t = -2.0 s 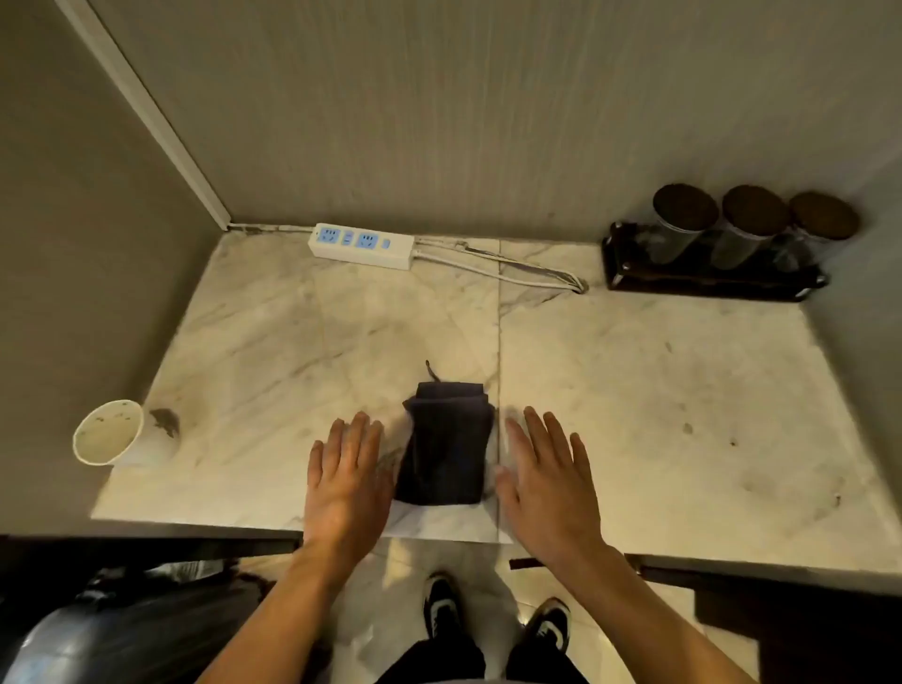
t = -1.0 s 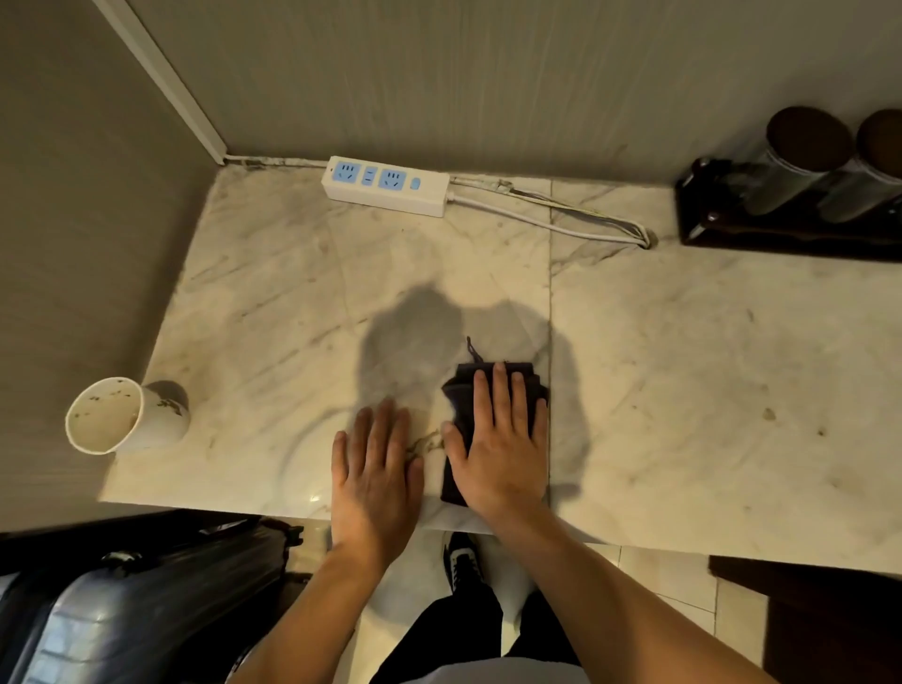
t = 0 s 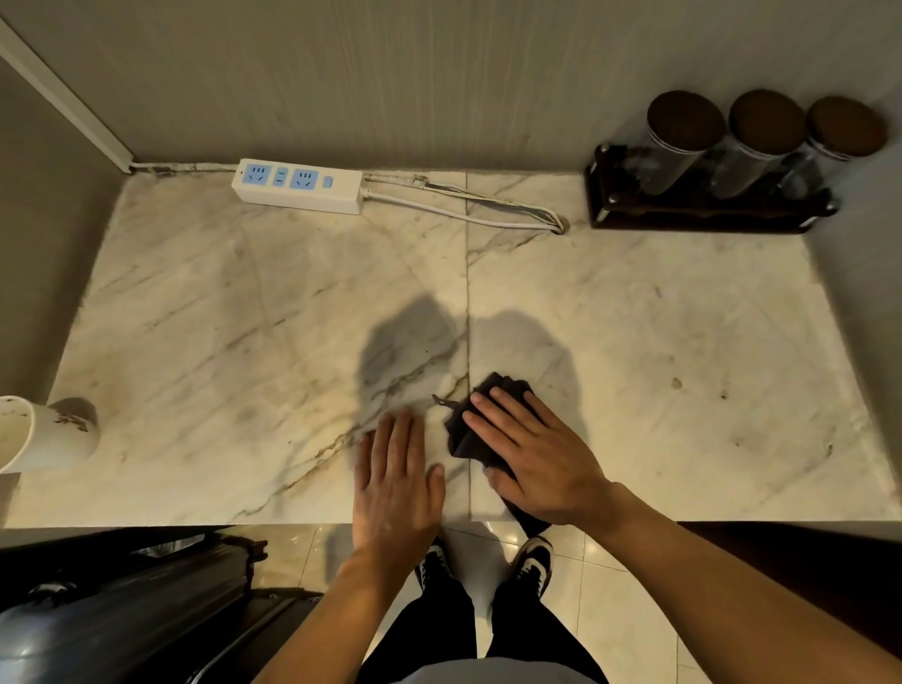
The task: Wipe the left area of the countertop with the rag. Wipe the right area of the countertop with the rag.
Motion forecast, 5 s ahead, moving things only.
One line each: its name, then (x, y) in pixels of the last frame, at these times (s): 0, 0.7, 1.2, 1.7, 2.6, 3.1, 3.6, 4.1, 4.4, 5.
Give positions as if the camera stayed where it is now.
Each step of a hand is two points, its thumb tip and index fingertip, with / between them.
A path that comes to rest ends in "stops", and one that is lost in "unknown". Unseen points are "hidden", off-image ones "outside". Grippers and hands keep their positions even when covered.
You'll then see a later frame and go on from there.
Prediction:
dark gray rag: (510, 447) (508, 374) (509, 317) (520, 293) (549, 305) (562, 343) (571, 398) (591, 452) (620, 459) (625, 399)
left hand: (435, 463)/(412, 418) (468, 422)/(448, 379) (476, 417)/(455, 375) (477, 417)/(456, 375) (473, 410)/(457, 372) (472, 412)/(455, 374) (474, 412)/(454, 373) (476, 412)/(455, 370) (473, 412)/(462, 370) (536, 399)/(512, 366)
right hand: (488, 461)/(471, 408) (483, 385)/(474, 332) (484, 327)/(483, 281) (495, 289)/(505, 246) (523, 295)/(555, 260) (535, 333)/(567, 297) (540, 384)/(575, 349) (555, 451)/(573, 400) (588, 472)/(580, 413) (597, 411)/(582, 359)

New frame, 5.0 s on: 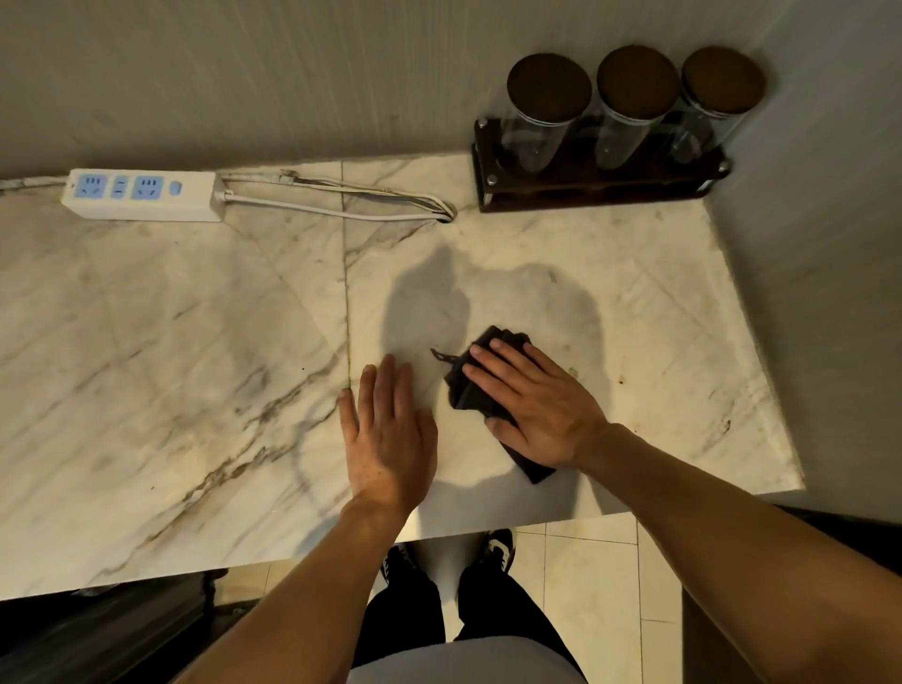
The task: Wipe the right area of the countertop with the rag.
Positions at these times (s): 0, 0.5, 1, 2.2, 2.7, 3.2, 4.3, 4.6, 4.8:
dark gray rag: (513, 399) (503, 331) (521, 277) (550, 380) (560, 438) (598, 452) (595, 325) (596, 283) (603, 269)
left hand: (421, 410)/(399, 374) (438, 407)/(402, 366) (437, 409)/(400, 367) (438, 404)/(402, 360) (439, 408)/(407, 366) (501, 424)/(470, 385) (523, 401)/(488, 361) stops
right hand: (488, 413)/(471, 360) (478, 338)/(473, 287) (493, 268)/(508, 224) (525, 362)/(565, 326) (528, 422)/(565, 375) (570, 460)/(567, 403) (571, 331)/(564, 282) (573, 282)/(573, 237) (578, 261)/(585, 219)

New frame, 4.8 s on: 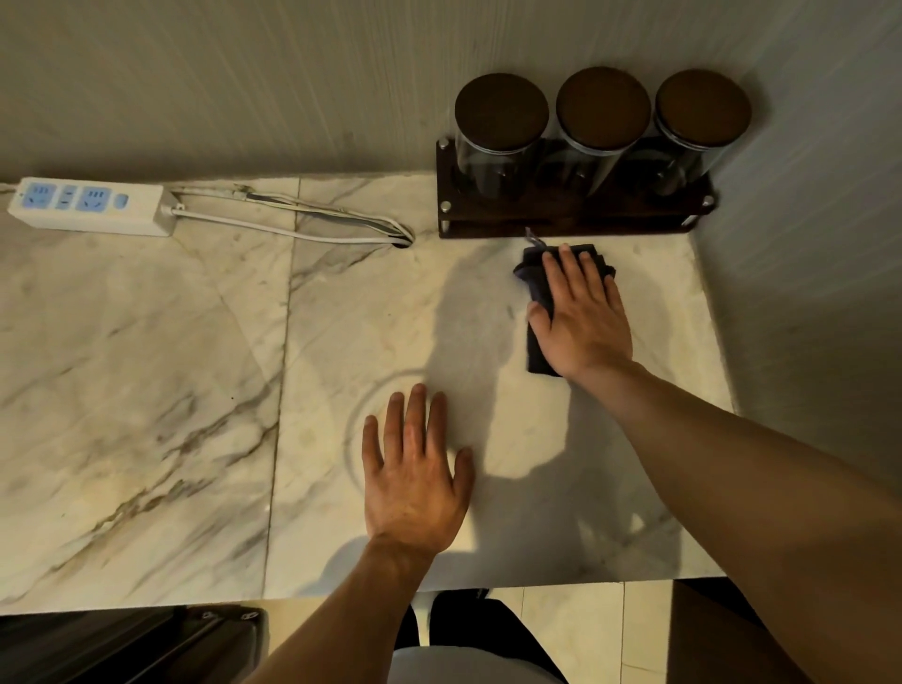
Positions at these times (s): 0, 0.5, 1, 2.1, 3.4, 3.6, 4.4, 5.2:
dark gray rag: (567, 307) (586, 310) (600, 379) (632, 509) (637, 310) (644, 298) (657, 343) (696, 502)
left hand: (462, 447)/(430, 400) (460, 449)/(430, 401) (461, 448)/(431, 399) (514, 474)/(490, 414) (513, 475)/(488, 418) (513, 476)/(488, 419) (515, 473)/(490, 418) (516, 473)/(490, 411)
right hand: (538, 297)/(551, 252) (564, 294)/(604, 262) (580, 359)/(631, 333) (594, 505)/(612, 442) (608, 303)/(620, 255) (613, 285)/(637, 242) (637, 321)/(679, 290) (683, 483)/(719, 443)

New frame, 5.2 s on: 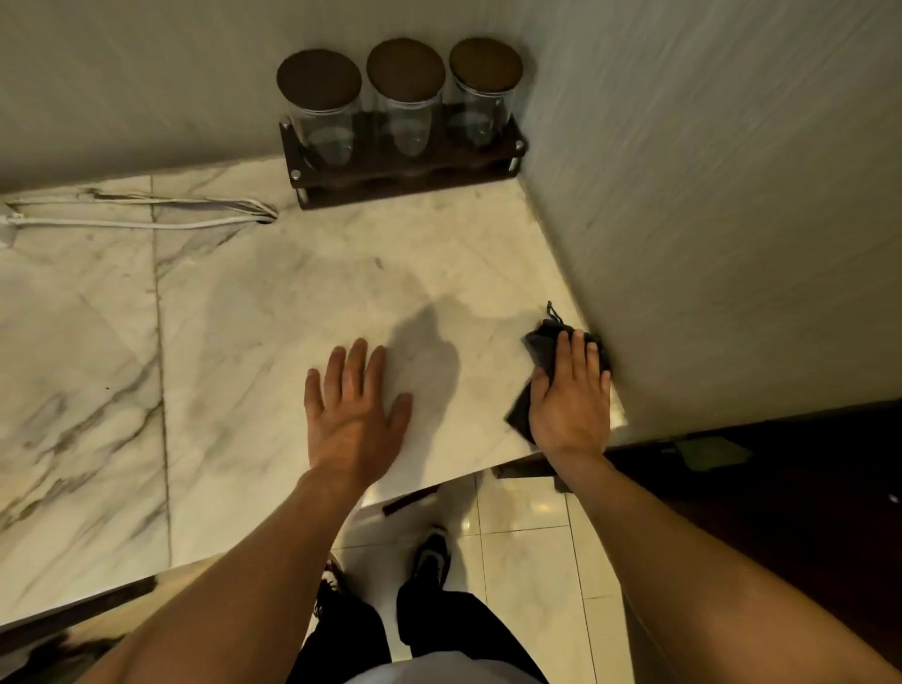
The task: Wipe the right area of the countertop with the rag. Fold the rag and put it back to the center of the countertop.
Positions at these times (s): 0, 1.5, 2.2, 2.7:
dark gray rag: (560, 384) (131, 655) (36, 559) (58, 506)
left hand: (404, 392)/(374, 348) (32, 514)/(125, 518) outside outside
right hand: (546, 370)/(568, 332) (100, 600)/(84, 628) (153, 476)/(96, 512) (65, 457)/(73, 434)

